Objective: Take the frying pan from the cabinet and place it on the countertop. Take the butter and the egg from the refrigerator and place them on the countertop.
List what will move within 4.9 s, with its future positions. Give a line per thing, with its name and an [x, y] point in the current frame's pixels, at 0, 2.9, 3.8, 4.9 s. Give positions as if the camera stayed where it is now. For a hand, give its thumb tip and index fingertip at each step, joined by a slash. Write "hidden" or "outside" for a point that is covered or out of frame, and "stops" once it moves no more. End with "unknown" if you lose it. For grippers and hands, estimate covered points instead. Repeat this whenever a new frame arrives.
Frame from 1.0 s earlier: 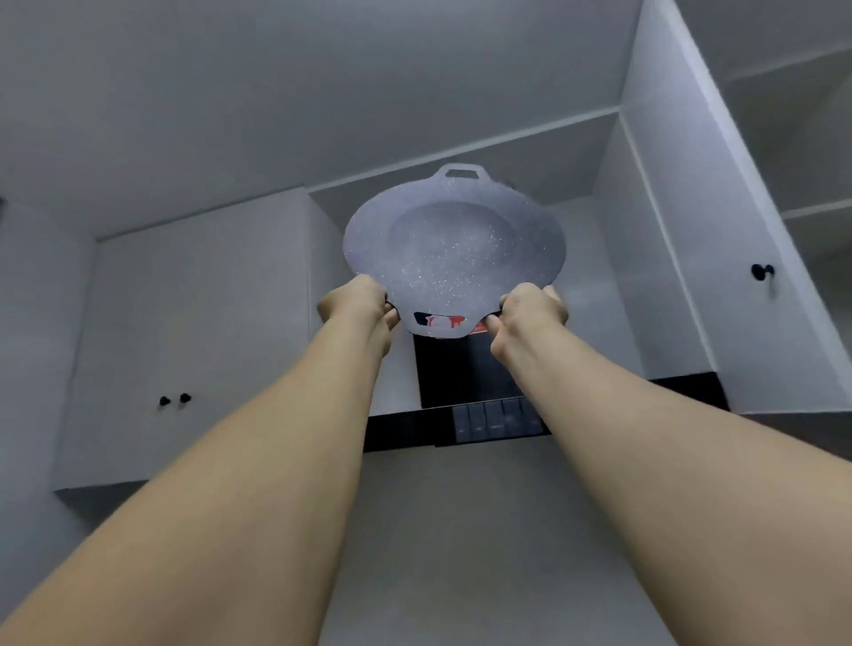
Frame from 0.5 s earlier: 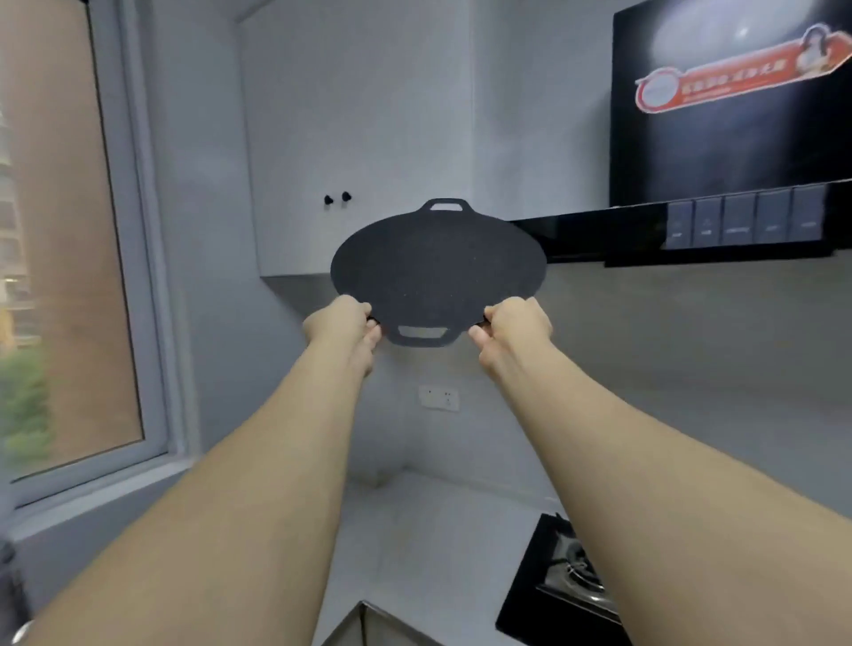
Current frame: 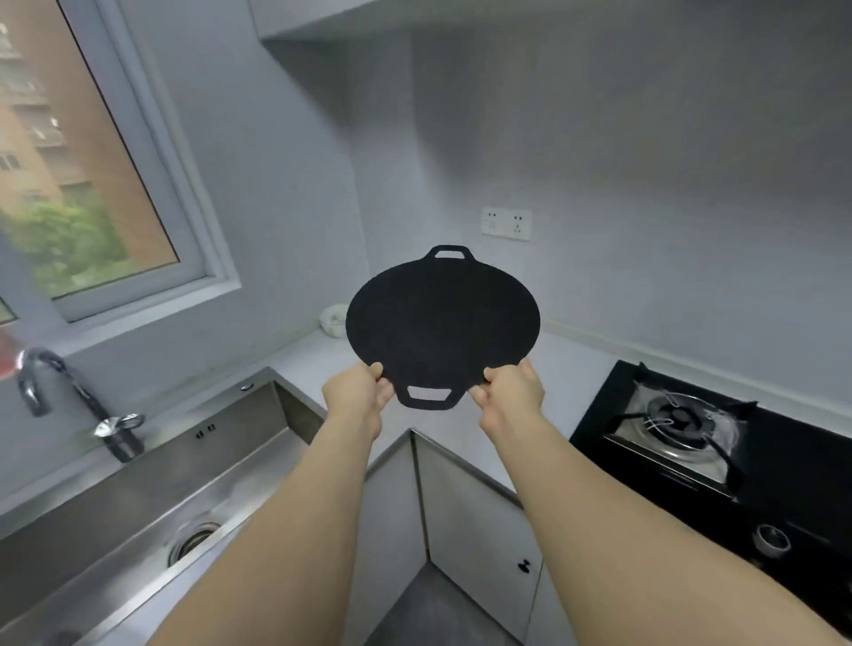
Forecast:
round black frying pan: [443, 324] [399, 357] [399, 357] hidden
left hand: [374, 375]/[375, 365] [387, 356]/[376, 353] [669, 398]/[677, 380] unknown
right hand: [489, 385]/[504, 348] [433, 365]/[432, 369] [709, 471]/[719, 465] unknown

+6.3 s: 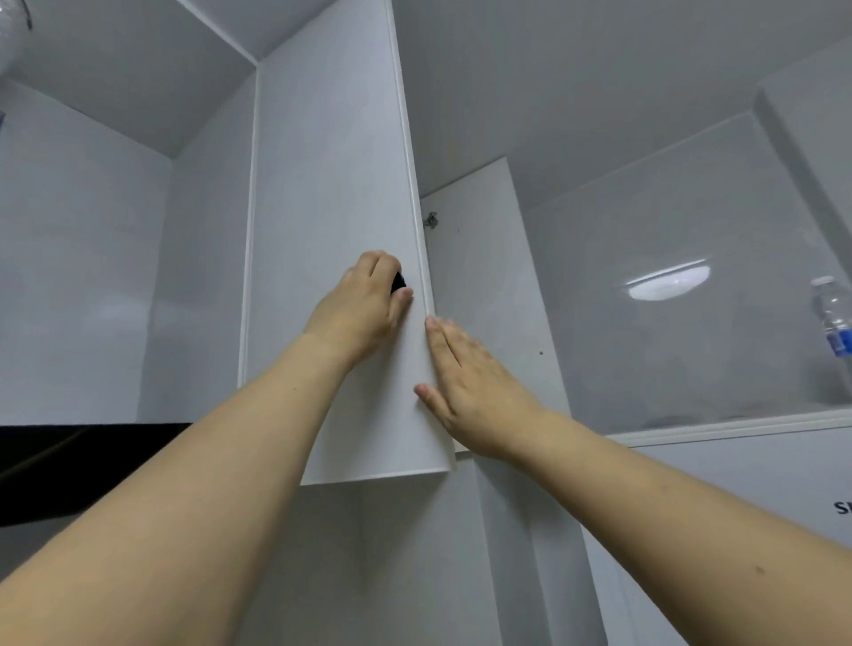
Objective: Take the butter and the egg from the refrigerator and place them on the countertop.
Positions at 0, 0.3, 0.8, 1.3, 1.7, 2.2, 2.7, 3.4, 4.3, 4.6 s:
white left-hinged cabinet door with black knob: [339, 240] [355, 265] [352, 283] [325, 310] [310, 319] [303, 324] [292, 329] stops
white right-hinged cabinet door with black knob: [490, 293] [490, 293] [490, 293] [490, 293] [490, 293] [490, 293] [490, 293] [490, 293] [491, 336] [492, 331]
left hand: [405, 288]/[394, 281] [427, 304]/[417, 294] [421, 364]/[414, 318] [381, 389]/[382, 356] [365, 394]/[367, 364] [361, 394]/[365, 364] [379, 384]/[382, 348] [482, 329]/[486, 299] [546, 336]/[554, 323] [547, 331]/[547, 326]
right hand: [418, 379]/[431, 313] [438, 387]/[452, 331] [443, 405]/[449, 364] [402, 436]/[408, 401] [379, 446]/[387, 408] [377, 452]/[383, 412] [442, 422]/[438, 385] [556, 352]/[553, 323] [569, 399]/[566, 373] [562, 399]/[565, 373]

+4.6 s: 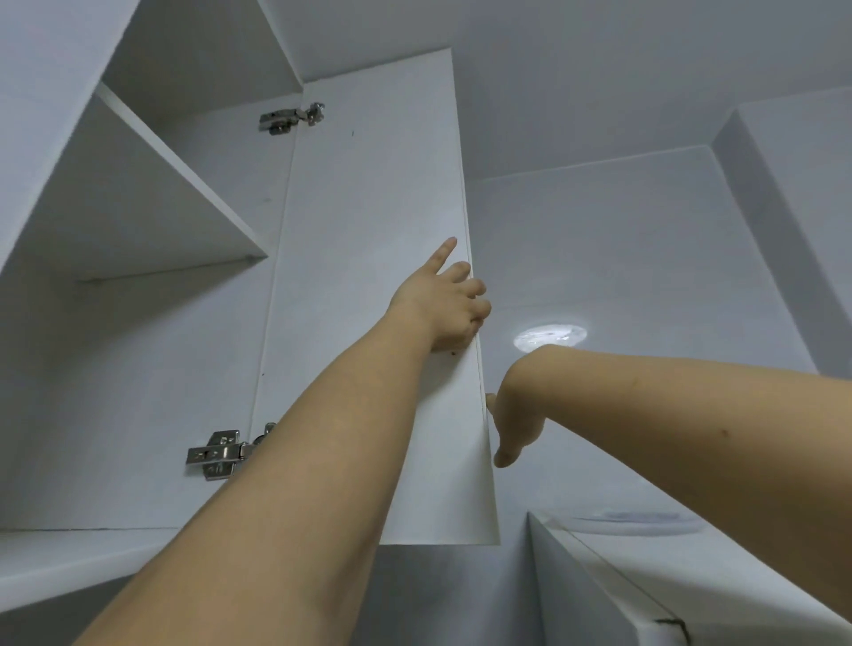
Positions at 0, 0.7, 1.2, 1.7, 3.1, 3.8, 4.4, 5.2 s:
white right-hinged cabinet door with black knob: [375, 300] [270, 238] [238, 235] [230, 258] [212, 267] stops
white upper refrigerator door: [579, 599] [579, 599] [579, 599] [579, 599] [579, 599] [579, 599] outside outside
left hand: [483, 312]/[478, 310] [258, 236]/[263, 180] [111, 248]/[136, 182] [14, 248]/[41, 207] outside unknown
right hand: [493, 452]/[498, 401] [218, 445]/[235, 363] outside/[78, 372] outside/[14, 388] outside/[242, 452] unknown

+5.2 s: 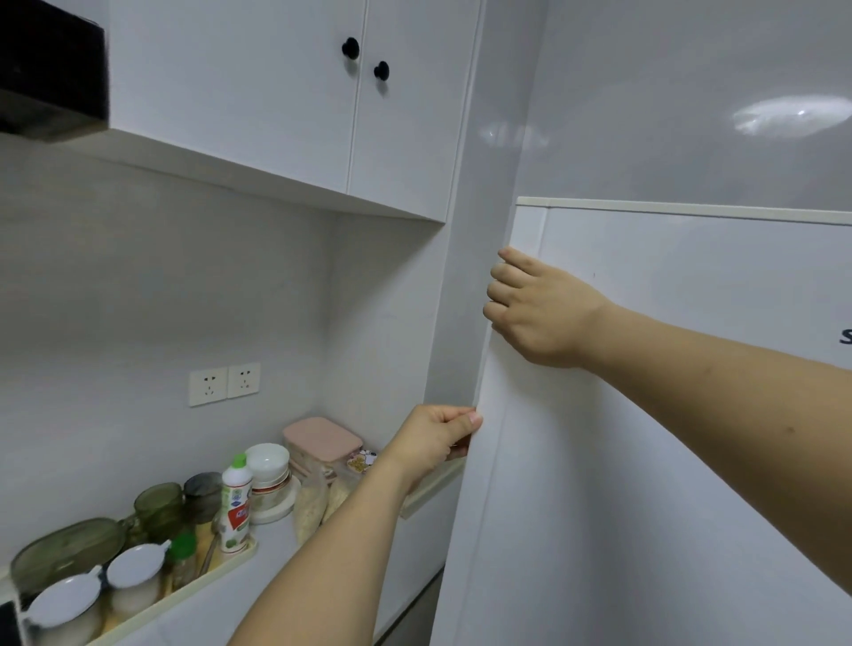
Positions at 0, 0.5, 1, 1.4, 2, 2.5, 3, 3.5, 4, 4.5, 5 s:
white upper refrigerator door: [666, 459] [679, 536] outside outside hidden hidden outside stops
left hand: [479, 418]/[491, 416] [428, 537]/[455, 533] outside unknown
right hand: [502, 309]/[522, 311] [475, 350]/[482, 333] unknown

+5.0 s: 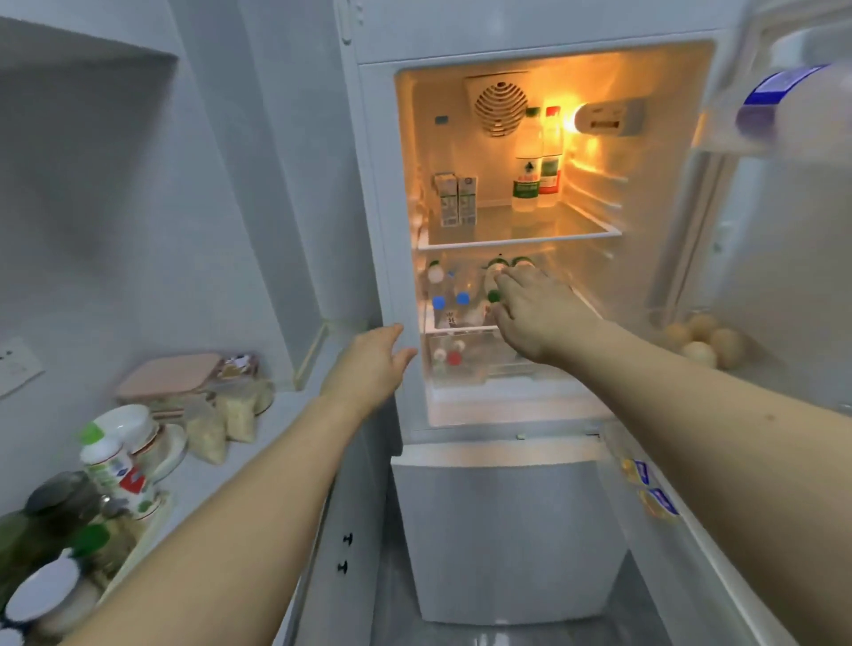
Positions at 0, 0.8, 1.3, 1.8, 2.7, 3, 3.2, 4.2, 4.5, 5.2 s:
small blue and gold butter pack: [636, 472] [636, 472] [636, 472] [636, 472] [636, 472] [636, 472] [646, 477] [651, 470] [653, 468] [486, 400]
small blue and gold butter pack: [659, 502] [659, 502] [659, 502] [659, 502] [659, 502] [659, 502] [658, 501] [655, 509] [680, 494] [539, 417]
left hand: [411, 345]/[399, 324] [494, 273]/[494, 264] [533, 278]/[539, 270] [581, 325]/[593, 310] [636, 408]/[652, 410] [635, 452]/[659, 460] [633, 462]/[645, 465] [634, 466]/[638, 473] [641, 456]/[650, 457] [489, 404]/[481, 404]
right hand: [497, 299]/[500, 285] [565, 271]/[568, 266] [581, 264]/[587, 259] [622, 297]/[630, 273] [674, 473]/[676, 468] [654, 486]/[671, 499] [652, 494]/[675, 497] [655, 503]/[673, 504] [668, 490]/[680, 499] [526, 417]/[532, 409]

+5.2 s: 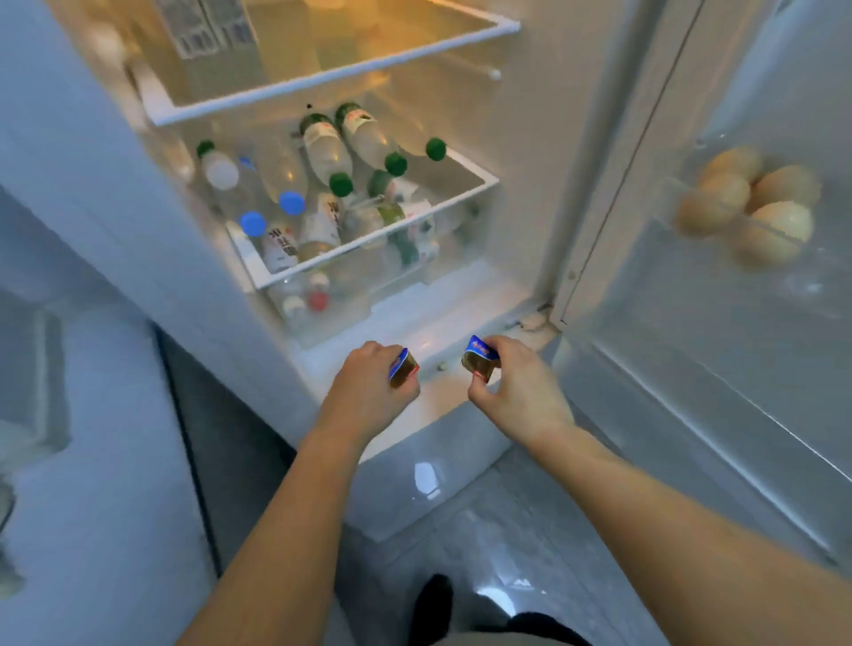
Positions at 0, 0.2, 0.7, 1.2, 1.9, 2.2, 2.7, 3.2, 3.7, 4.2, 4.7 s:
small blue and gold butter pack: [402, 368] [334, 467] outside hidden hidden hidden hidden hidden hidden hidden hidden
small blue and gold butter pack: [481, 358] [405, 404] outside hidden hidden hidden hidden hidden hidden hidden hidden
left hand: [412, 375]/[401, 381] [354, 466]/[340, 477] outside unknown
right hand: [477, 375]/[476, 356] [410, 428]/[403, 410] outside unknown

